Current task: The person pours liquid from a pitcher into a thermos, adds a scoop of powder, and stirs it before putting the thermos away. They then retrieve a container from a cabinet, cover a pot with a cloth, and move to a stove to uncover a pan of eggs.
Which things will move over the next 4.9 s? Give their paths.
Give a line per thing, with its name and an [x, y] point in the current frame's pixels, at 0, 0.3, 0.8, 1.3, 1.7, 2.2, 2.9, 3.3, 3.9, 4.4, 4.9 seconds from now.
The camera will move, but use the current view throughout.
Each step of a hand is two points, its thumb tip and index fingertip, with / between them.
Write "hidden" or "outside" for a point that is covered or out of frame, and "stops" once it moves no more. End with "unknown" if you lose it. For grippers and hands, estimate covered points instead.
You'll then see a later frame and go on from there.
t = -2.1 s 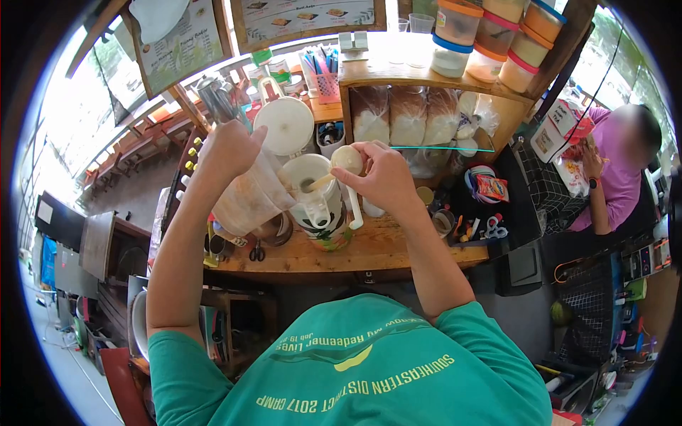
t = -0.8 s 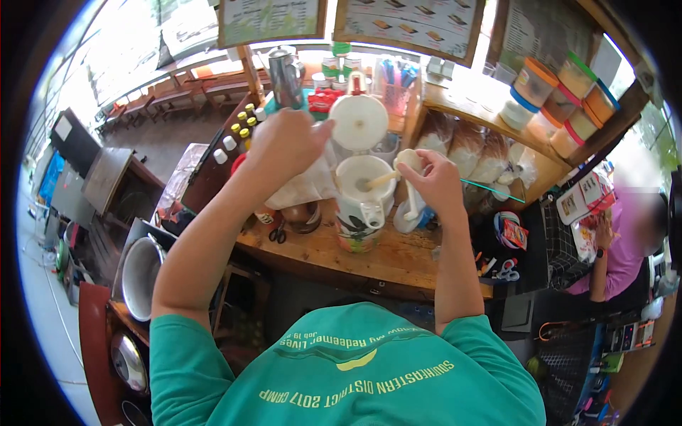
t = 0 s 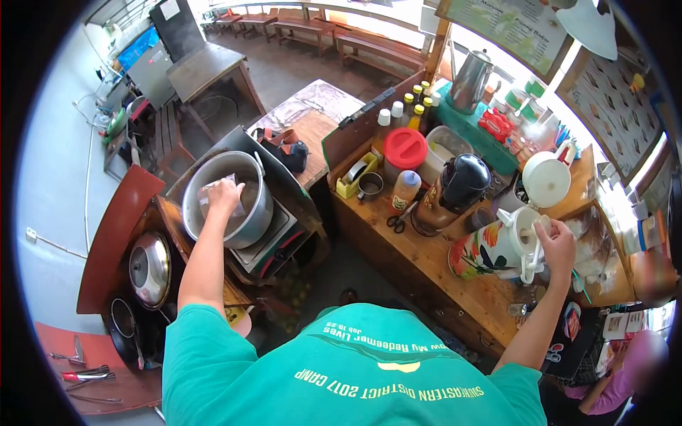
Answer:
clear plastic pitcher: [237, 198] [232, 206] [250, 157] [491, 186] [520, 216] [521, 216] [499, 213] [433, 259] [484, 315] [503, 305] [503, 305]
white thermos pump stopper with tube: [541, 226] [545, 232] [555, 226] [568, 235] [574, 246] [572, 245] [548, 230] [530, 230] [534, 235] stops
left hand: [243, 183]/[229, 188] [233, 178]/[226, 191] [201, 147]/[210, 173] [504, 137]/[484, 161] [575, 204]/[548, 200] [578, 214]/[557, 202] [509, 193]/[487, 215] [418, 250]/[411, 268] [478, 308]/[472, 313] [491, 310]/[488, 307] [543, 239]/[539, 231]
right hand: [538, 224]/[548, 224] [540, 228]/[551, 229] [554, 227]/[563, 224] [569, 241]/[578, 233] [574, 255]/[582, 243] [571, 255]/[578, 245] [547, 237]/[556, 230] [528, 241]/[539, 236] [556, 309]/[558, 308] [509, 340]/[510, 337] [493, 339]/[495, 336]

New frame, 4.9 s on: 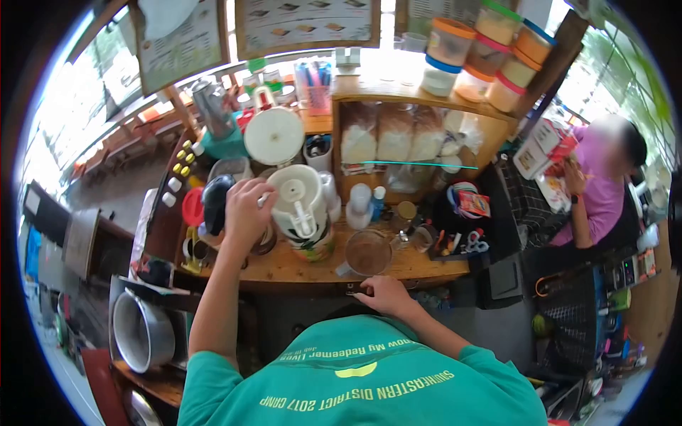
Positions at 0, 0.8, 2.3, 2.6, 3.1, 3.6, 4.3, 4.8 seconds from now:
white floral thermos: [302, 211] [302, 211] [297, 206] [299, 204] [299, 205] [292, 204] [277, 198] [268, 234]
left hand: [275, 193]/[269, 190] [294, 194]/[292, 186] [315, 248]/[306, 226] [321, 248]/[306, 226] [200, 231]/[195, 224] [182, 239]/[182, 233] [199, 202]/[209, 200] [203, 187]/[210, 194]
right hand: [358, 298]/[365, 291] [364, 300]/[371, 289] [317, 163]/[317, 179] [313, 154]/[305, 165] [291, 146]/[292, 137] [267, 173]/[284, 163] [240, 141]/[259, 151] [206, 143]/[218, 163]

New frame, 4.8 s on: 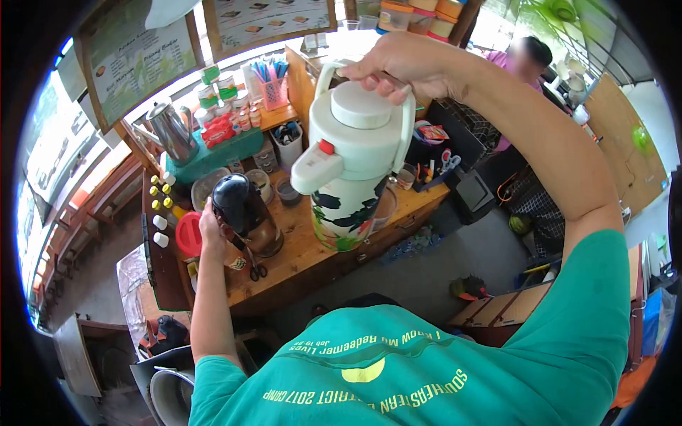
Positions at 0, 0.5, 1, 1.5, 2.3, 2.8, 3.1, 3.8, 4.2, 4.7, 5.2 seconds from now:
white floral thermos: [354, 165] [464, 231] [462, 262] [438, 280] [455, 281] [496, 267] [532, 252] [580, 226] [593, 229] [612, 230] [622, 232]
black and brown thermos: [245, 214] [245, 214] [253, 212] [253, 210] [281, 172] [458, 148] [547, 171] [574, 183] [598, 184] [619, 186] [618, 182]
left hand: [208, 197]/[219, 200] [215, 178]/[211, 170] [228, 179]/[226, 175] [229, 186]/[230, 190] [251, 124]/[243, 118] [441, 71]/[445, 61] [549, 137]/[545, 135] [583, 175]/[580, 173] [604, 176]/[602, 174] [628, 179]/[628, 177] [626, 175]/[626, 174]
right hand: [339, 72]/[356, 85] [486, 133]/[482, 141] [480, 233]/[486, 244] [463, 263]/[463, 269] [474, 269]/[473, 273] [507, 254]/[505, 259] [539, 242]/[536, 245] [589, 226]/[588, 229] [598, 231]/[597, 233] [618, 238]/[616, 239] [633, 243]/[630, 241]

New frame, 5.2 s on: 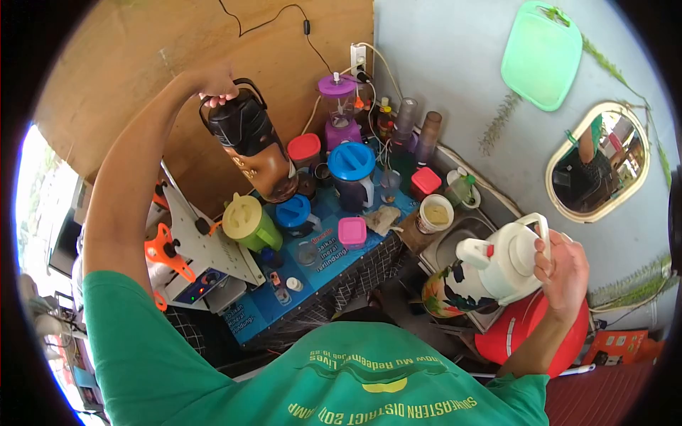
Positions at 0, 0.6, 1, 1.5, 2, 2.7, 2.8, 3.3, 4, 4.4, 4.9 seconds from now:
white floral thermos: [490, 272] [507, 205] [499, 169] [464, 123] [381, 79] [266, 104] [261, 107] [245, 118] [244, 129] [249, 141] [255, 146]
black and brown thermos: [254, 144] [245, 147] [238, 170] [230, 177] [229, 174] stops
left hand: [225, 95]/[220, 96] [228, 112]/[224, 113] [226, 143]/[220, 144] [214, 154]/[212, 149] [210, 149]/[210, 149] [243, 308]/[240, 321] [259, 340]/[257, 350] outside [348, 422]/outside [349, 420]/[350, 425] [347, 415]/[347, 419]
right hand: [568, 236]/[548, 232] [577, 143]/[552, 143] [560, 85]/[539, 93] [502, 20]/[486, 34] outside [247, 18]/[250, 22] [238, 28]/[242, 31] [216, 55]/[217, 59] [217, 88]/[224, 89] [225, 110]/[233, 111] [232, 122]/[238, 121]

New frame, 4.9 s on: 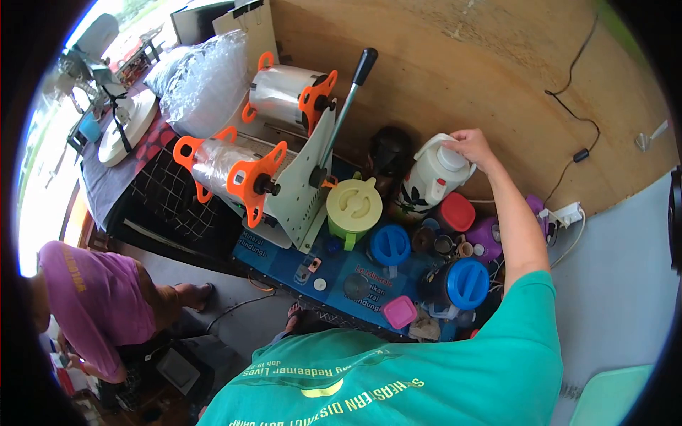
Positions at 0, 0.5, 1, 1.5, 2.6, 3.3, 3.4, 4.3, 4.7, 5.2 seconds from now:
left hand: [230, 384]/[226, 385] [242, 338]/[238, 335] [301, 353]/[304, 350] [253, 415]/[258, 415] outside outside outside unknown
right hand: [443, 140]/[448, 144] [494, 183]/[508, 175] outside [196, 414]/[197, 412] outside outside outside outside unknown

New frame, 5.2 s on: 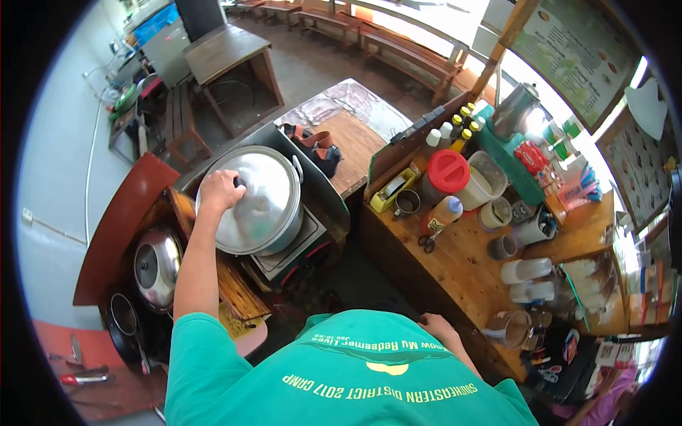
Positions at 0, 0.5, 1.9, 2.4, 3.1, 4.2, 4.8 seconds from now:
yellow food container with hinged lid: hidden hidden [242, 314] [239, 325] [337, 340] [497, 286] [493, 286]
left hand: [241, 188]/[236, 178] [241, 192]/[231, 174] [231, 327]/[241, 332] [226, 335]/[239, 332] [307, 350]/[308, 355] [482, 304]/[485, 300] [485, 306]/[489, 301]
right hand: [415, 324]/[420, 318] [391, 310]/[396, 304] [252, 325]/[255, 327] [251, 333]/[251, 338] [358, 355]/[351, 351] [470, 323]/[464, 322] [484, 300]/[473, 300]

